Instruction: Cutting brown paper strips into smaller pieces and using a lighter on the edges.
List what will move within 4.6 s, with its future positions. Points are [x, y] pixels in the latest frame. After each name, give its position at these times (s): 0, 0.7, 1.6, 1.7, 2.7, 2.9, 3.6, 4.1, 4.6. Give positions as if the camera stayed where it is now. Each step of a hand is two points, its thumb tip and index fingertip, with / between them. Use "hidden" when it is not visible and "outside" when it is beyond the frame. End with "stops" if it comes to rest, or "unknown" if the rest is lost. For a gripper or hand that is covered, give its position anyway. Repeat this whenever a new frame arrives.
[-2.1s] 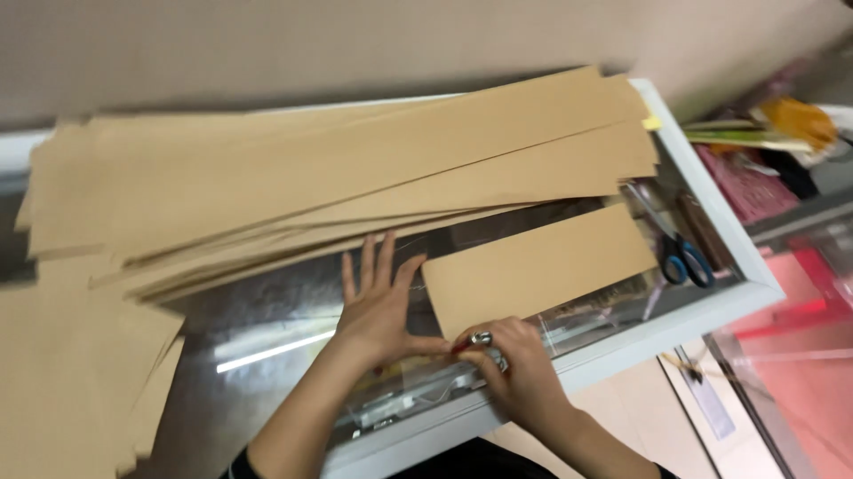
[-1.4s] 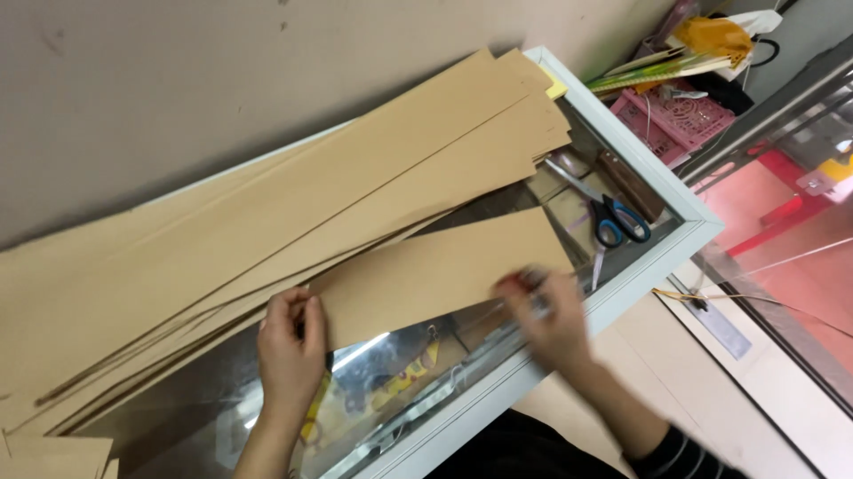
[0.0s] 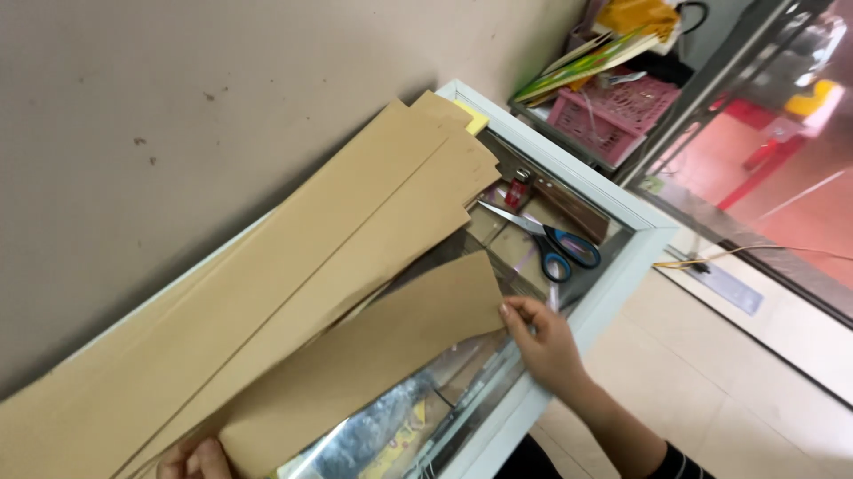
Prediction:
black and blue scissors: [546, 238] [546, 238] [546, 238] [546, 238] [534, 233] [546, 225] [545, 258] outside [353, 468]
creased brown paper strip: [367, 362] [361, 391] [255, 388] [256, 404] [204, 439] [193, 445] [191, 441] outside outside
left hand: [204, 440]/[198, 437] [264, 436]/[251, 402] outside/[342, 425] outside/[326, 434] [204, 453]/[236, 424] [211, 443]/[241, 426] [220, 444]/[247, 418] [173, 470]/[218, 416] [189, 474]/[246, 420]
right hand: [503, 314]/[495, 316] [481, 380]/[416, 335] [370, 309]/[253, 328] [385, 322]/[284, 336] [545, 263]/[545, 254] [544, 273]/[537, 252] [540, 327]/[536, 288] outside outside

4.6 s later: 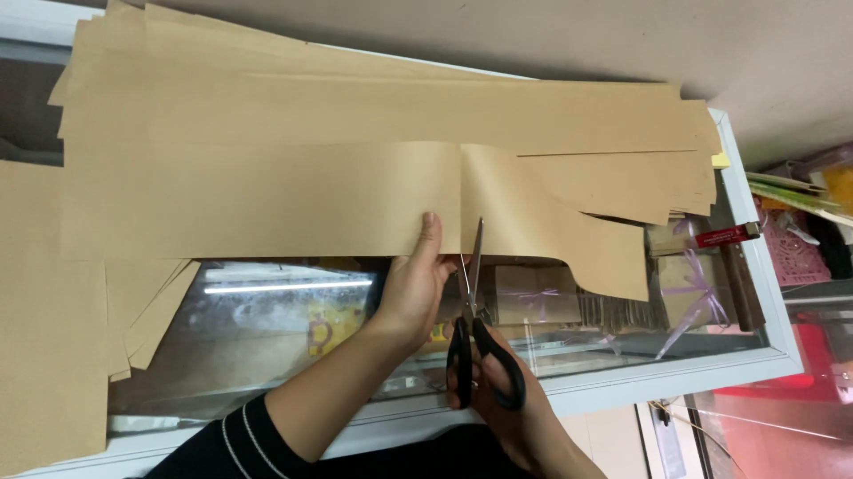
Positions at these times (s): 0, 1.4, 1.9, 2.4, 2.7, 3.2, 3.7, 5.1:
black and blue scissors: [473, 323] [465, 306] stops
left hand: [429, 217]/[441, 218] [439, 224]/[471, 249] [440, 225]/[470, 246] [440, 225]/[472, 245] [440, 226]/[472, 246] [438, 225]/[467, 242] stops
right hand: [487, 360]/[449, 332] [472, 336]/[453, 330] [472, 338]/[454, 332] [471, 337]/[459, 339] [471, 337]/[456, 330] [466, 339]/[450, 328] [465, 344]/[451, 323] [460, 346]/[453, 319]

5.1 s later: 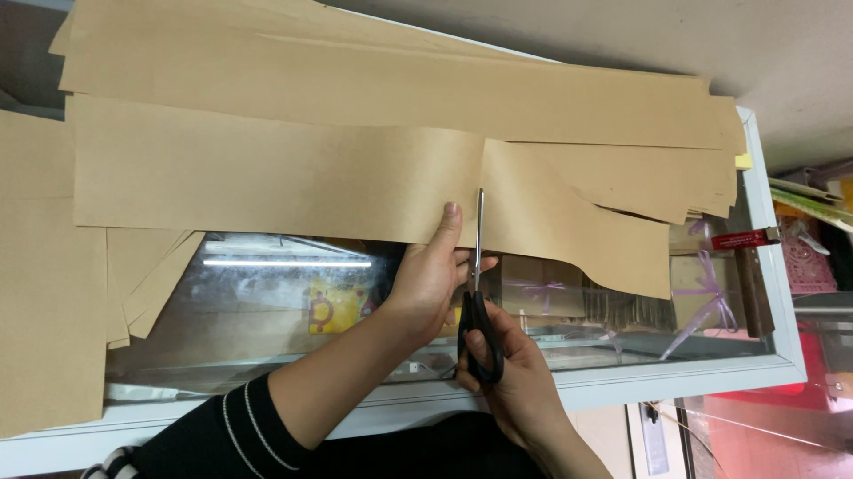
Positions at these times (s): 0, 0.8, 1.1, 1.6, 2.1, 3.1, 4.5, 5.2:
black and blue scissors: [477, 293] [490, 282] [497, 268] [494, 262] [492, 263] [494, 261] [653, 276] [653, 276]
creased brown paper strip: [369, 185] [382, 187] [389, 189] [387, 186] [383, 187] [361, 182] [543, 253] [535, 280]
left hand: [453, 203]/[480, 228] [464, 213]/[487, 248] [472, 218]/[490, 242] [471, 218]/[488, 233] [470, 219]/[486, 235] [469, 220]/[481, 240] [545, 368]/[556, 356] [499, 243]/[517, 244]
right hand: [472, 333]/[464, 305] [494, 318]/[479, 313] [506, 298]/[480, 292] [498, 293]/[473, 292] [491, 299]/[478, 297] [492, 294]/[482, 295] [581, 296]/[623, 237] [561, 313]/[547, 315]

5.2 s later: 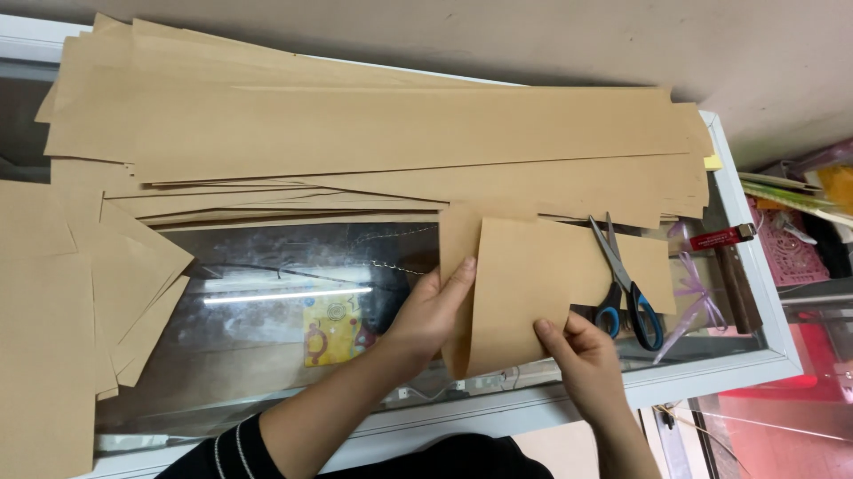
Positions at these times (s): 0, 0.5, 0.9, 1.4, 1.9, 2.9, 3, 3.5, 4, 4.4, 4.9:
red lighter: [721, 237] [721, 237] [721, 237] [721, 237] [721, 237] [721, 237] [721, 237] [721, 237] [721, 237] [727, 238] [582, 257]
creased brown paper strip: [513, 295] [511, 302] [525, 315] [535, 337] [513, 374] [490, 314] [482, 311] [504, 321] [501, 319] stops
left hand: [471, 263]/[492, 262] [498, 284]/[504, 316] [504, 297]/[511, 328] [515, 310]/[527, 314] [513, 336]/[498, 359] [549, 339]/[556, 294] [533, 332]/[532, 283] [449, 316]/[447, 269] [431, 321]/[437, 272] [430, 342]/[444, 268] [428, 357]/[438, 260]
right hand: [542, 325]/[531, 328] [528, 324]/[519, 326] [585, 300]/[593, 275] [596, 278]/[580, 280] [552, 301]/[550, 296] [561, 299]/[562, 305] [559, 301]/[560, 307] [560, 301]/[563, 309] [609, 301]/[607, 291] [728, 250]/[755, 248] [583, 268]/[593, 261]

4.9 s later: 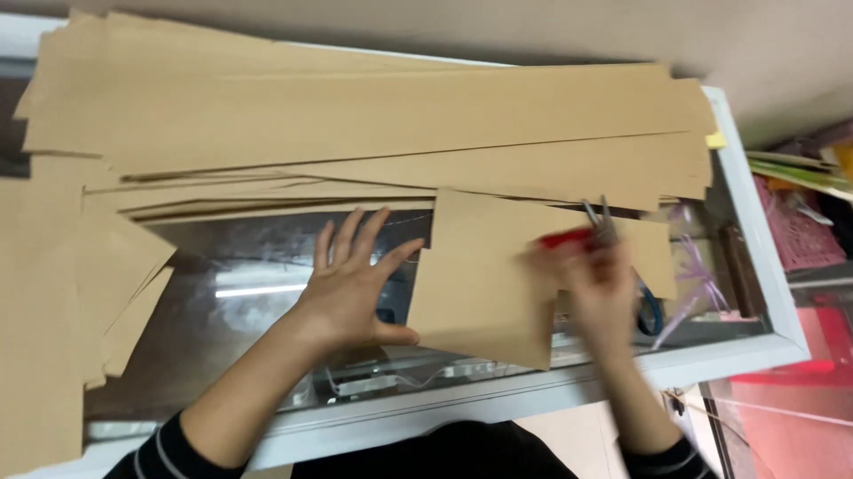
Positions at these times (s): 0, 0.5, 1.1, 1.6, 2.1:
red lighter: [570, 241] [419, 316] [428, 263] [461, 233] [430, 271]
creased brown paper strip: [480, 306] [482, 305] [479, 307] [458, 307] [478, 318]
left hand: [411, 345]/[419, 246] [417, 345]/[417, 243] [412, 346]/[408, 234] [407, 347]/[411, 236] [409, 347]/[418, 254]
right hand: [569, 253]/[581, 245] [413, 323]/[406, 317] [420, 275]/[423, 265] [450, 241]/[463, 229] [419, 283]/[426, 269]

